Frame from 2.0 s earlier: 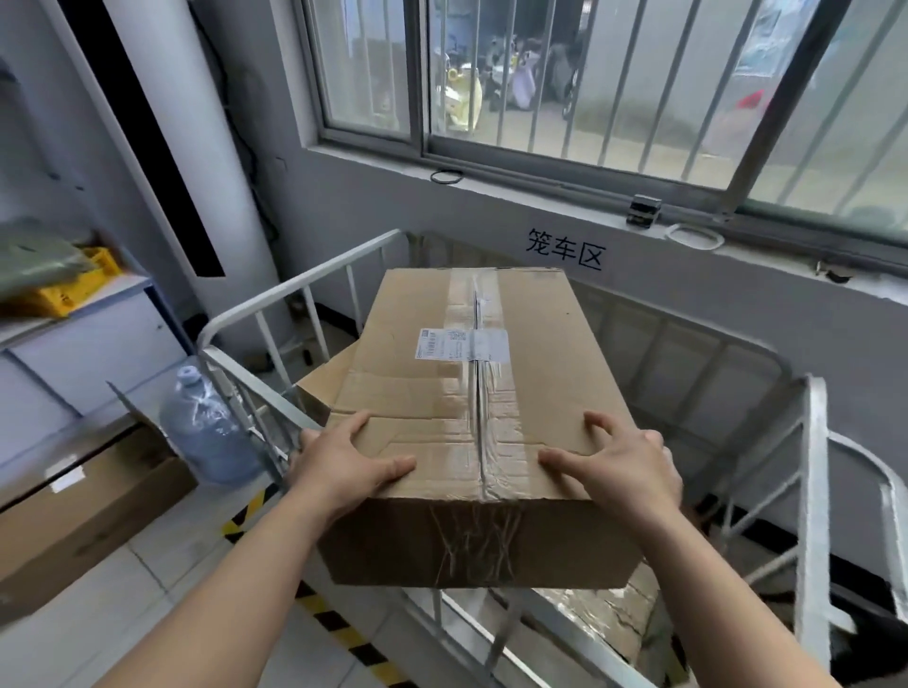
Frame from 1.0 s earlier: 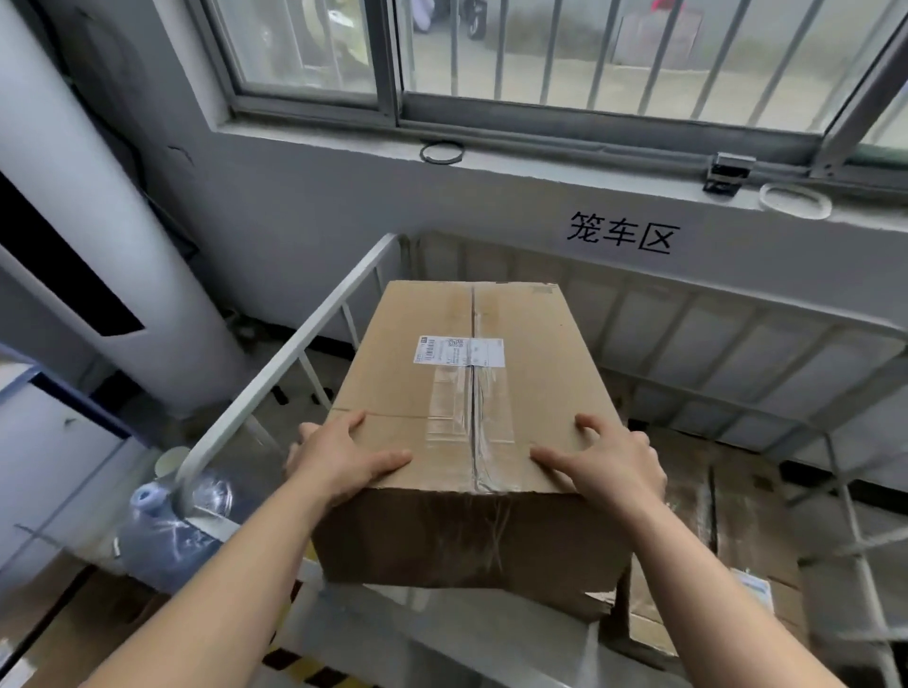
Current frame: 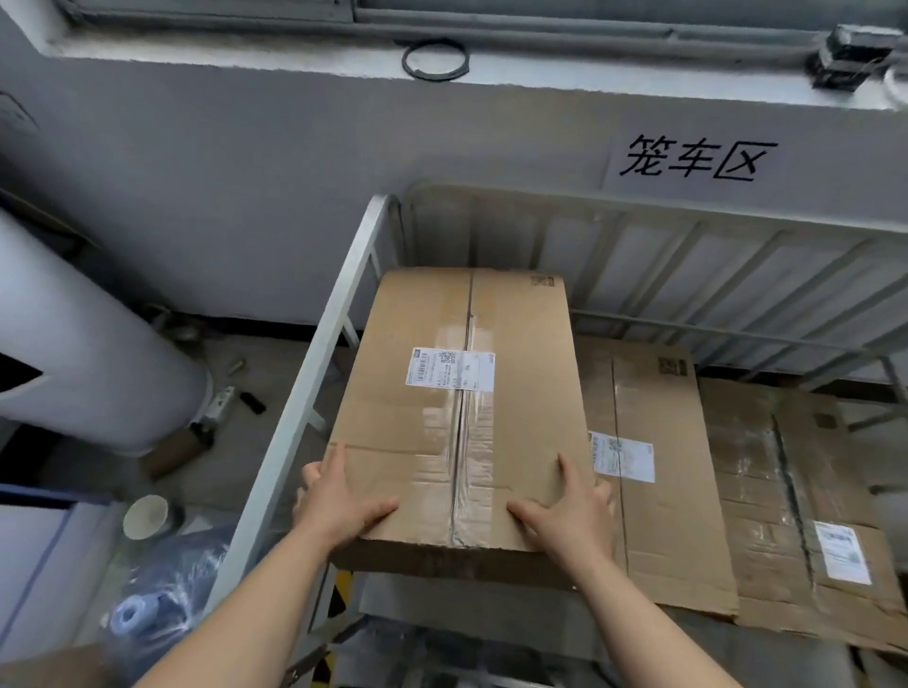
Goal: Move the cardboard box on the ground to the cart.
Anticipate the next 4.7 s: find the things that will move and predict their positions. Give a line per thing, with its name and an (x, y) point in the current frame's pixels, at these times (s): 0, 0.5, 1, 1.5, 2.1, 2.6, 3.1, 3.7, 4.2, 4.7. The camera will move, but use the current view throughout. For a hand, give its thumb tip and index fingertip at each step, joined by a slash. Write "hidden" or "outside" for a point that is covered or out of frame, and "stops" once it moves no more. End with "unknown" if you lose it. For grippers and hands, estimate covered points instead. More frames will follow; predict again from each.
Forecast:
left hand: (401, 497)/(340, 440) (386, 524)/(332, 448) (381, 522)/(336, 455) (476, 488)/(464, 443) outside outside unknown
right hand: (509, 497)/(562, 454) (484, 528)/(543, 465) (485, 528)/(538, 465) (589, 535)/(613, 499) outside unknown

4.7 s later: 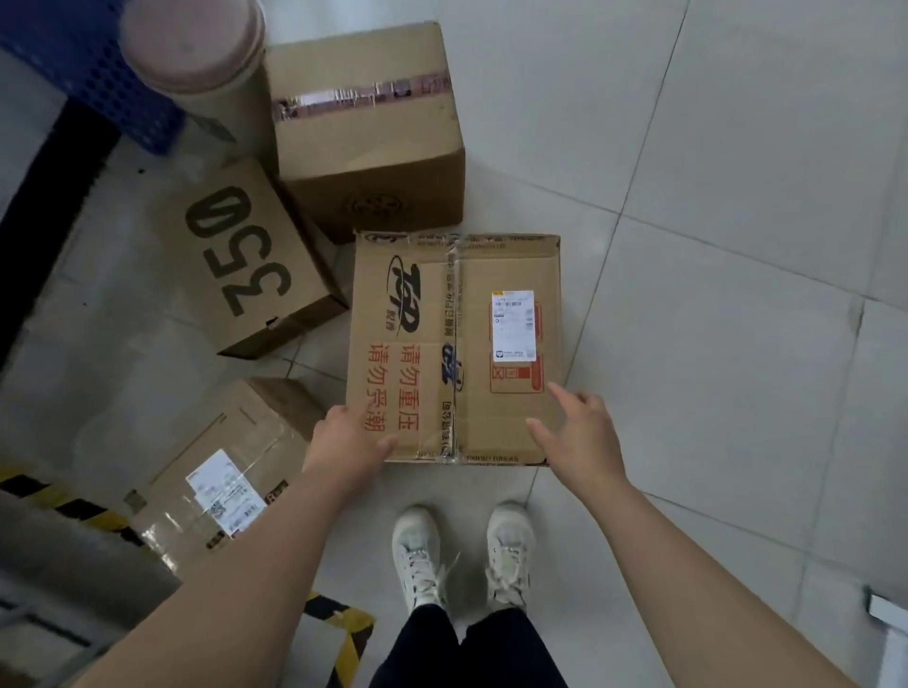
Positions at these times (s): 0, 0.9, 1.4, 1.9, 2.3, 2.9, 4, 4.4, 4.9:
TOP logo cardboard box with red print: (455, 348) (462, 339) (435, 313) outside hidden hidden hidden hidden outside
left hand: (396, 436)/(369, 396) (423, 409)/(366, 344) (359, 445)/(252, 340) unknown
right hand: (528, 417)/(550, 380) (524, 396)/(567, 349) (559, 401)/(634, 303) unknown

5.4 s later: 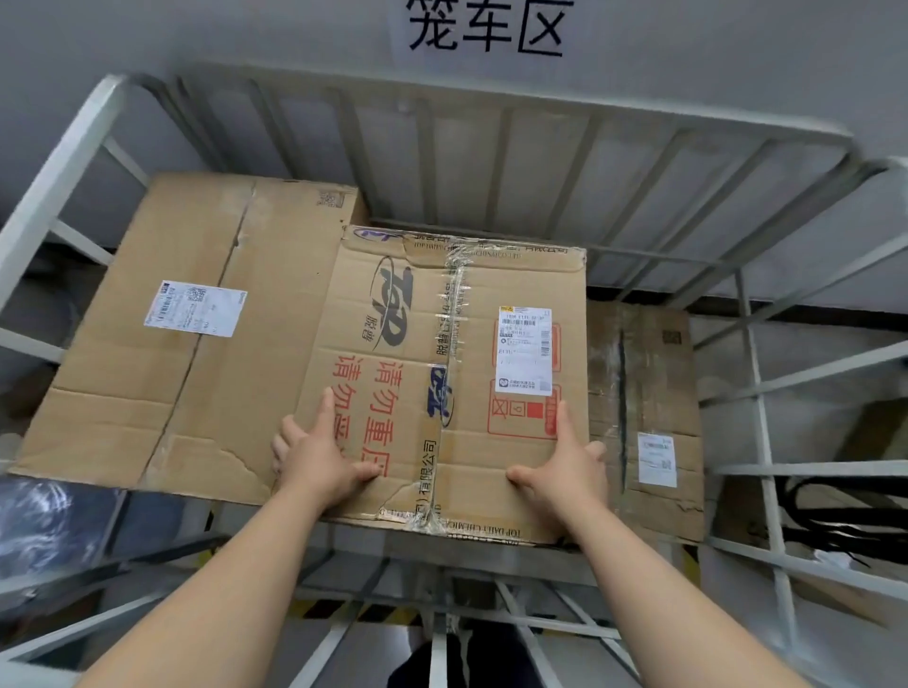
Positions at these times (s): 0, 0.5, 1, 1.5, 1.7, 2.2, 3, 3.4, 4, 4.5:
left hand: (381, 462)/(322, 383) (382, 455)/(341, 397) (545, 446)/(524, 399) outside outside outside outside outside outside outside
right hand: (505, 465)/(567, 397) (518, 464)/(559, 404) (672, 490)/(701, 438) outside outside outside outside outside outside outside

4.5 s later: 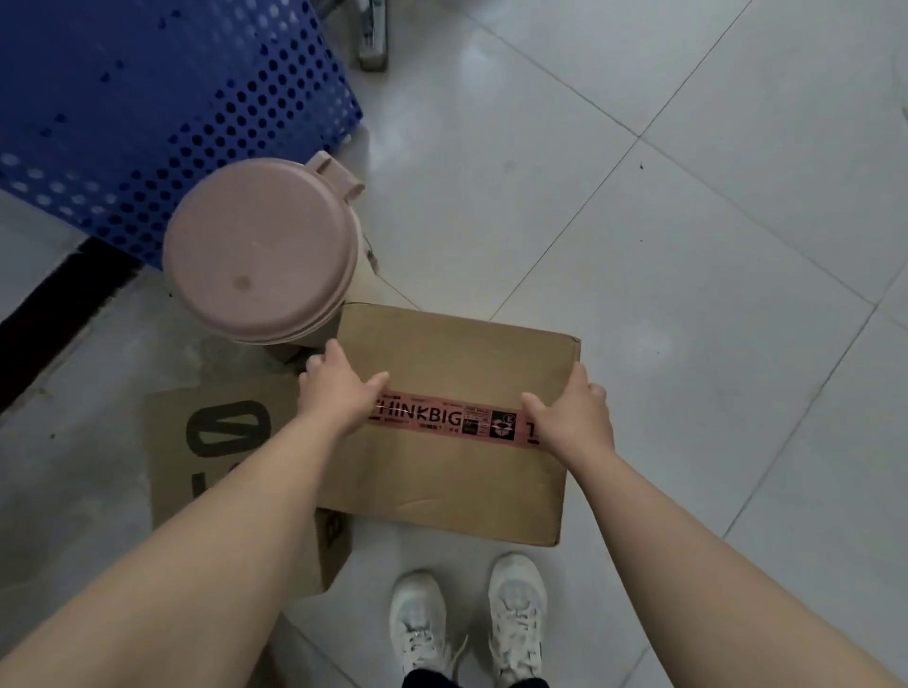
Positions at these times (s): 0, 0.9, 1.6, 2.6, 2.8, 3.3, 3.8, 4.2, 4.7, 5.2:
cardboard box with pink THINKBIG tape: (451, 421) (438, 586) hidden hidden hidden hidden hidden hidden hidden hidden
left hand: (386, 373)/(332, 347) (111, 470)/(82, 504) unknown
right hand: (522, 394)/(567, 371) (756, 515)/(788, 597) unknown

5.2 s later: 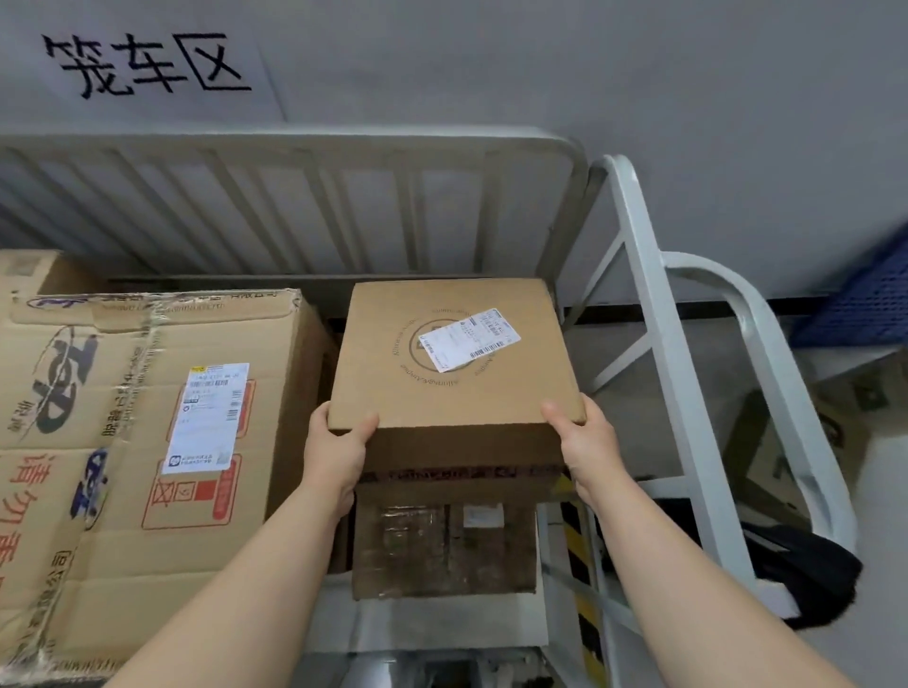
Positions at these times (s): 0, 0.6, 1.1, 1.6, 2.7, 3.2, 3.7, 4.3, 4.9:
cardboard box with pink THINKBIG tape: (454, 383) (446, 359) (440, 349) stops
small cardboard box with QR codes: (696, 553) (696, 553) (696, 553) (696, 553) (696, 553) (713, 554) (704, 550) outside hidden
left hand: (375, 412)/(338, 398) (373, 432)/(336, 407) (395, 422)/(366, 383) (713, 620)/(673, 535) (896, 656)/(846, 604) (711, 584)/(680, 535) (703, 583)/(665, 527) outside/(884, 519) unknown
right hand: (546, 399)/(562, 389) (524, 418)/(548, 395) (528, 431)/(559, 391) outside outside (784, 613)/(795, 584) (751, 598)/(779, 569) outside unknown

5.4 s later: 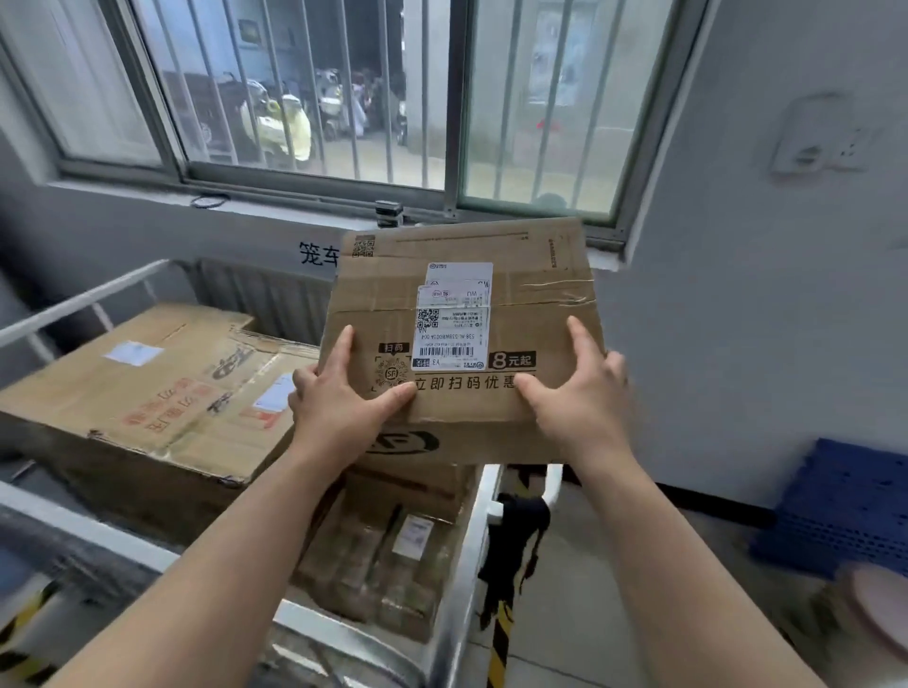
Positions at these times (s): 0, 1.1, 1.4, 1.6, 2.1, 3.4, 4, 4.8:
small cardboard box with QR codes: (461, 338) (366, 489) (369, 503) (368, 510) (369, 516) (411, 508) hidden hidden
left hand: (412, 380)/(346, 320) (326, 485)/(299, 446) (325, 513)/(308, 466) (323, 526)/(308, 476) (325, 542)/(312, 487) (688, 577)/(677, 545) (826, 606)/(801, 581) (745, 637)/(720, 608)
right hand: (515, 368)/(574, 314) (384, 494)/(426, 474) (378, 528)/(420, 501) (376, 542)/(418, 510) (381, 557)/(423, 519) (786, 687)/(834, 675) outside outside

